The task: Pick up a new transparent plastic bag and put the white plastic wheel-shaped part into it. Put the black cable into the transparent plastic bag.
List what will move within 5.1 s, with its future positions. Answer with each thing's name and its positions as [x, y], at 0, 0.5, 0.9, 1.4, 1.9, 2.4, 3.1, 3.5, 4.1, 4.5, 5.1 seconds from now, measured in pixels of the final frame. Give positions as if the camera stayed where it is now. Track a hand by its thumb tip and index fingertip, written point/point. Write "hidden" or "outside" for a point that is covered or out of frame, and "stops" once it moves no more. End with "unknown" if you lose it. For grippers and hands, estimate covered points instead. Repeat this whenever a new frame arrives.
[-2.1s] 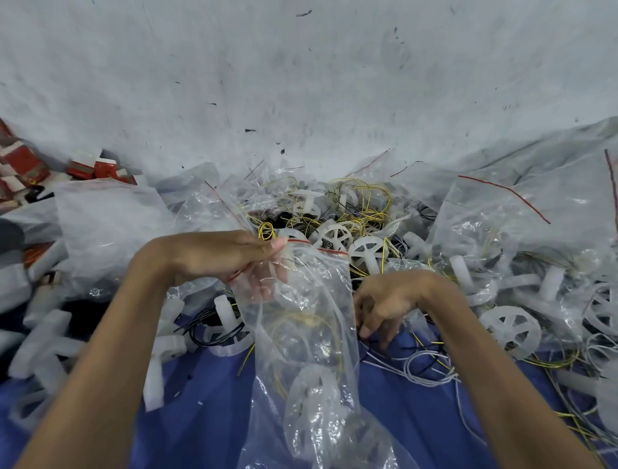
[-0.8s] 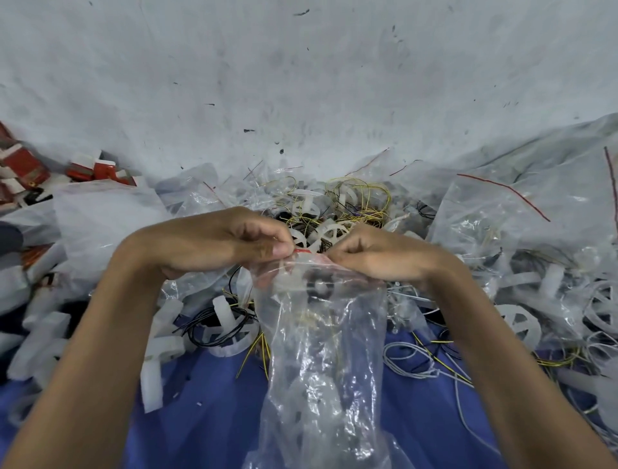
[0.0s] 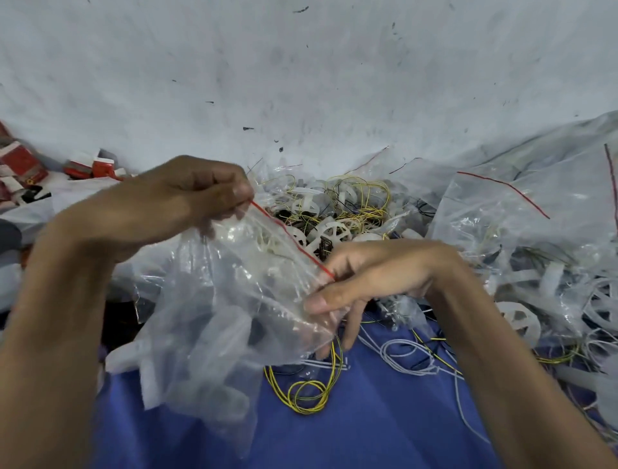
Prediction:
large clear zip bag with white wheels: [232, 319] [244, 315] [232, 320] [221, 324] [232, 326] [241, 333] [257, 326] [257, 326] [235, 326] [260, 342] [268, 353]
black cable: hidden [332, 314] [332, 314] [332, 314] [335, 316] [345, 221] [331, 186] [319, 183] [331, 218] [314, 252] [280, 320]
left hand: [260, 187]/[241, 221] [245, 195]/[214, 217] [221, 199]/[204, 216] [210, 206]/[212, 221] [280, 221]/[279, 225] [303, 220]/[293, 245] [347, 211]/[334, 175] [316, 187]/[319, 190] [279, 214]/[265, 237] [338, 266]/[326, 286] [354, 271]/[354, 284]
right hand: [304, 306]/[308, 331] [308, 241]/[310, 252] [320, 238]/[311, 224] [333, 262]/[331, 257] [336, 311]/[331, 305] [372, 199]/[364, 195] [346, 172]/[345, 163] [330, 171]/[323, 150] [330, 199]/[318, 202] [316, 204]/[302, 195] [305, 316]/[297, 311]

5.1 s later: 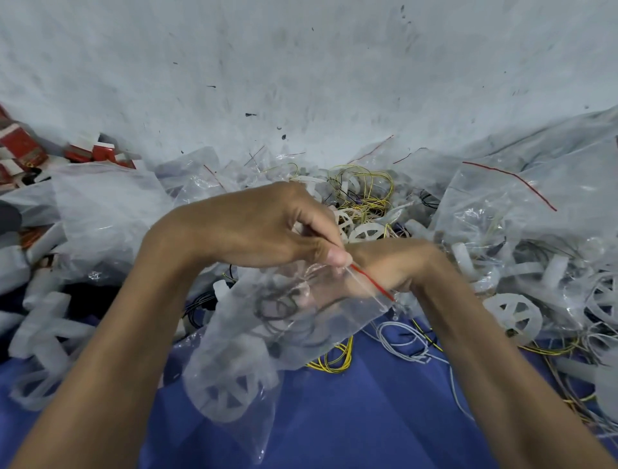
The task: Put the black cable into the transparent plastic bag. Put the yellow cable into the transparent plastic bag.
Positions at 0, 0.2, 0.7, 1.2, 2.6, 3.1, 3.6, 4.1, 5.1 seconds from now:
large clear zip bag with white wheels: [268, 338] [264, 336] [268, 340] [265, 332] [251, 337] [254, 336] [258, 335] [258, 340] [261, 344]
black cable: [282, 305] [292, 307] [291, 303] [287, 323] [262, 328] [268, 329] [271, 329] [273, 333] [282, 337]
yellow cable: [333, 358] [333, 358] [333, 358] [333, 358] [331, 320] [325, 206] [360, 174] [381, 188] [403, 199]
left hand: [358, 256]/[358, 270] [341, 253]/[342, 269] [344, 264]/[342, 277] [317, 248]/[315, 262] [277, 250]/[275, 266] [283, 254]/[278, 269] [288, 256]/[284, 270] [297, 259]/[293, 274] [303, 268]/[299, 281]
right hand: [306, 303]/[298, 297] [318, 279]/[317, 277] [322, 259]/[315, 274] [331, 258]/[308, 257] [332, 318]/[331, 313] [329, 201]/[318, 198] [389, 149]/[382, 181] [398, 149]/[390, 154] [406, 159]/[422, 177]

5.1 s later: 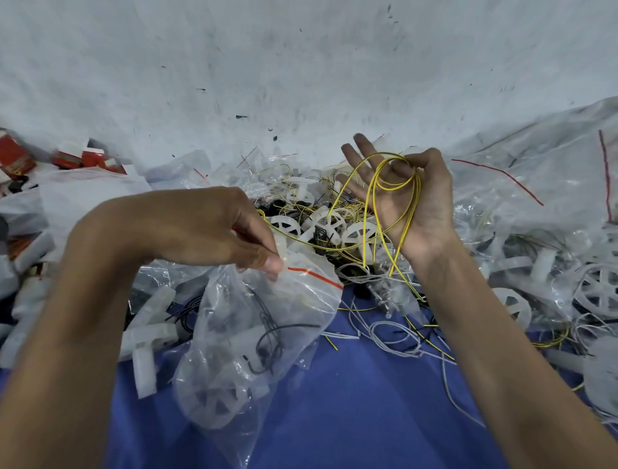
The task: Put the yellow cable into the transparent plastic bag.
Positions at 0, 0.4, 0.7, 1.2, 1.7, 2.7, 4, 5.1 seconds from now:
large clear zip bag with white wheels: [251, 346] [249, 345] [247, 345] [249, 345] [272, 353] [245, 348] [259, 354] [247, 345]
black cable: [270, 338] [269, 340] [266, 338] [269, 338] [293, 355] [268, 356] [278, 353] [273, 348]
yellow cable: [388, 198] [382, 194] [373, 175] [315, 191] [262, 293] [271, 323] [273, 332] [253, 335]
left hand: [291, 269]/[288, 282] [292, 267]/[288, 280] [288, 263]/[286, 275] [293, 258]/[287, 272] [359, 281]/[362, 286] [270, 254]/[267, 267] [286, 252]/[286, 249] [298, 254]/[298, 252]
right hand: [393, 158]/[408, 175] [392, 140]/[378, 158] [388, 138]/[365, 141] [330, 168]/[309, 182] [324, 285]/[305, 279] [358, 282]/[327, 264] [294, 257]/[308, 263] [318, 283]/[313, 295]

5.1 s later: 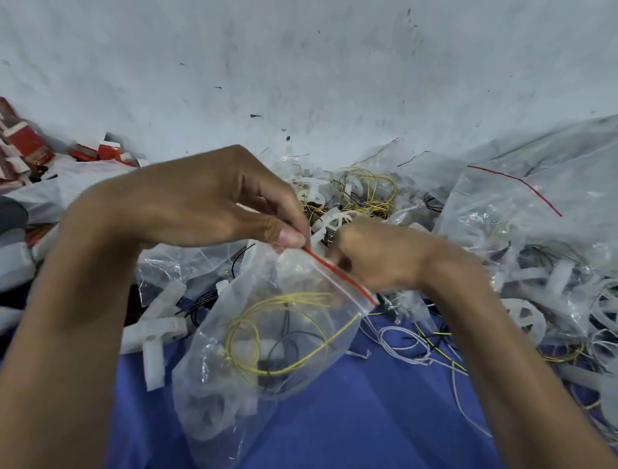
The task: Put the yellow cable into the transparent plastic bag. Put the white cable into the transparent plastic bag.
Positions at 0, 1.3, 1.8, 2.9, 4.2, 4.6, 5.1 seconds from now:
large clear zip bag with white wheels: [263, 343] [253, 343] [246, 332] [244, 348] [258, 336] [261, 329] [277, 323]
black cable: [288, 348] [276, 338] [271, 318] [274, 338] [280, 331] [290, 319] [301, 306]
yellow cable: [280, 334] [261, 326] [256, 319] [256, 331] [263, 328] [268, 329] [277, 313]
white cable: [403, 343] [391, 309] [401, 199] [277, 304] [294, 316] [301, 334] [322, 309]
left hand: [316, 255]/[316, 252] [306, 242]/[301, 251] [291, 196]/[274, 218] [308, 245]/[310, 254] [283, 199]/[275, 223] [275, 188]/[253, 215] [266, 209]/[239, 235]
right hand: [330, 285]/[325, 296] [372, 299]/[386, 302] [396, 175]/[411, 188] [285, 274]/[291, 293] [306, 230]/[339, 272] [314, 267]/[323, 293] [334, 235]/[333, 240]

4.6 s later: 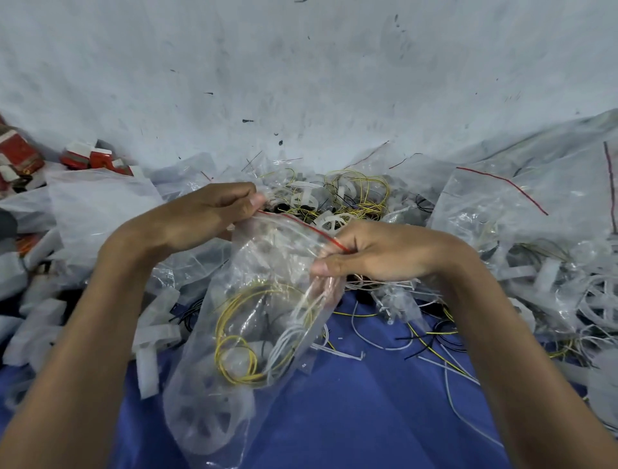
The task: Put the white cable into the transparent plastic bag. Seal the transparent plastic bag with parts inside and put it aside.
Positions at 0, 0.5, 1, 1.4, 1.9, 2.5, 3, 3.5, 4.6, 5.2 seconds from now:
large clear zip bag with white wheels: [253, 334] [270, 328] [280, 260] [276, 264] [267, 377] [262, 380] [260, 379] [309, 318] [344, 368] [298, 341]
black cable: [282, 323] [293, 310] [290, 263] [289, 267] [306, 349] [290, 356] [306, 336] [323, 316] hidden hidden
yellow cable: [261, 334] [270, 318] [280, 274] [278, 282] [287, 364] [286, 365] [289, 369] [328, 282] [325, 366] [277, 347]
white cable: [290, 338] [312, 313] [317, 249] [318, 257] hidden hidden hidden hidden [347, 378] [309, 353]
small clear bag of hardware: [421, 274] [421, 274] [421, 274] [421, 274] [421, 274] [421, 274] [421, 274] [421, 274] [421, 274] [410, 259]
left hand: [265, 194]/[245, 221] [258, 214]/[232, 240] [258, 160]/[250, 170] [264, 155]/[252, 164] [334, 231]/[331, 254] [295, 260]/[300, 263] [296, 284]/[303, 283] [305, 314]/[271, 330] [372, 316]/[360, 312] [318, 289]/[295, 290]
right hand: [305, 271]/[315, 297] [325, 239]/[325, 244] [346, 179]/[343, 183] [329, 207]/[322, 197] [340, 251]/[322, 266] [332, 311]/[330, 317] [295, 323]/[290, 335] [358, 225]/[338, 225] [400, 248]/[386, 255] [390, 263]/[391, 249]

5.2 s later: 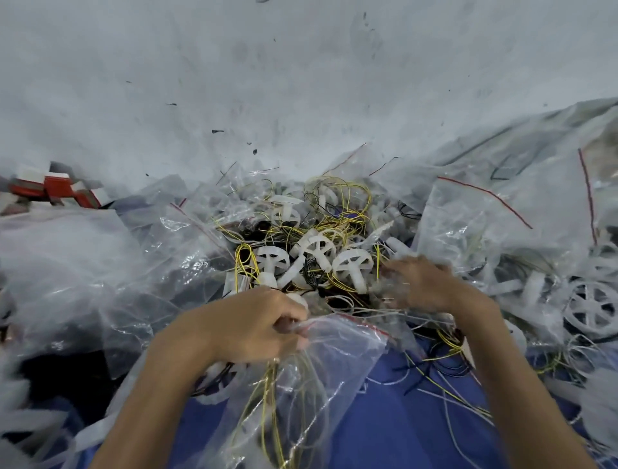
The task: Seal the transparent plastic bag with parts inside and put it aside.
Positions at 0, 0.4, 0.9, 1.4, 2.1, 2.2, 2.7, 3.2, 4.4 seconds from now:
large clear zip bag with white wheels: [295, 396] [279, 385] [283, 395] [280, 422] [280, 422] [280, 422] [280, 422] [280, 422] [273, 412]
yellow cable: [273, 411] [252, 406] [262, 410] [273, 412] [273, 412] [273, 412] [273, 412] [273, 412] [265, 429]
white cable: [307, 401] [301, 395] [303, 389] [302, 394] [302, 394] [302, 394] [302, 394] [302, 394] [294, 419]
small clear bag of hardware: [401, 288] [395, 268] [372, 264] [349, 303] [355, 297] [347, 282] [319, 277] [318, 252] [371, 251]
left hand: [311, 341]/[287, 342] [290, 333]/[262, 342] [311, 323]/[307, 333] [337, 275]/[331, 267] [332, 251]/[331, 237] [318, 240]/[326, 244] [311, 250]/[306, 212] [327, 267]/[296, 186] [296, 312]/[276, 330]
right hand: [380, 288]/[379, 269] [380, 247]/[379, 248] [352, 261]/[349, 247] [333, 274]/[326, 252] [373, 232]/[370, 245] [370, 224]/[362, 233] [338, 265]/[331, 234] [336, 273]/[333, 259] [358, 265]/[353, 233]

